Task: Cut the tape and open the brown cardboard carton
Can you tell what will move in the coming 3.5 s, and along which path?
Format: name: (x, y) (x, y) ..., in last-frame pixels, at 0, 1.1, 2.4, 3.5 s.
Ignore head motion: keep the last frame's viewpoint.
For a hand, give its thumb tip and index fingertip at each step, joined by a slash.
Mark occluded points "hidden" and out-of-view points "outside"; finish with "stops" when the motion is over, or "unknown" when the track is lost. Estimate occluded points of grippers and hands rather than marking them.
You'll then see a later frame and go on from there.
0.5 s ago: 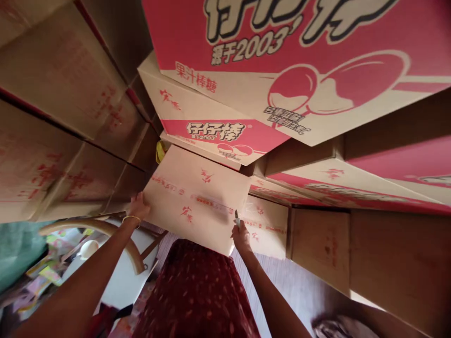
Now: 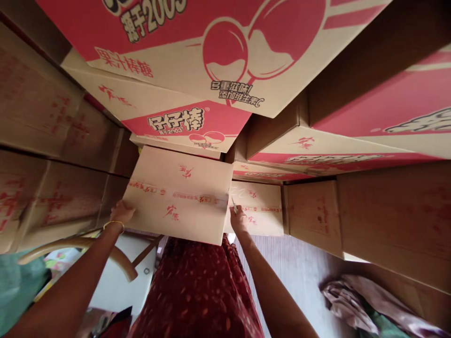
brown cardboard carton with red print: (180, 195) (173, 193) (197, 198) (193, 205)
small utility knife: (233, 204) (230, 200) (219, 216) (224, 176)
left hand: (133, 208)/(122, 202) (220, 193)/(229, 186) (128, 209)/(123, 203) (139, 202)/(124, 200)
right hand: (232, 207)/(233, 209) (233, 206)/(231, 207) (221, 224)/(219, 228) (225, 179)/(226, 178)

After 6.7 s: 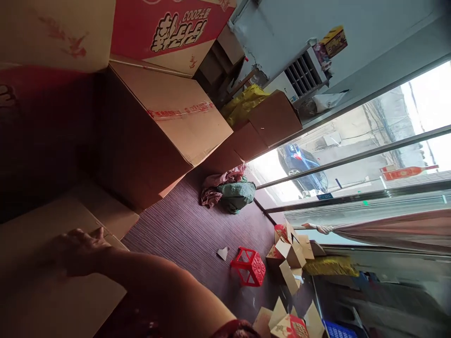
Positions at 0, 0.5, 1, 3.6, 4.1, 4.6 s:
brown cardboard carton with red print: hidden hidden (20, 337) outside outside outside
small utility knife: hidden hidden (58, 261) hidden outside outside

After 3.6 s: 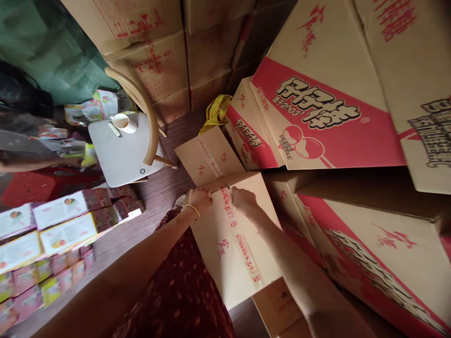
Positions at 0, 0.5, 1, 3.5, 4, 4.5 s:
small utility knife: (230, 190) (228, 195) (232, 197) hidden (238, 181) (232, 193)
left hand: (209, 198)/(209, 196) (210, 197)/(210, 198) (220, 194)/(217, 194) (211, 200)/(214, 196) (211, 200)/(215, 199) (216, 198)/(219, 196)
right hand: (237, 192)/(237, 194) (233, 202)/(231, 198) (235, 203)/(234, 206) unknown

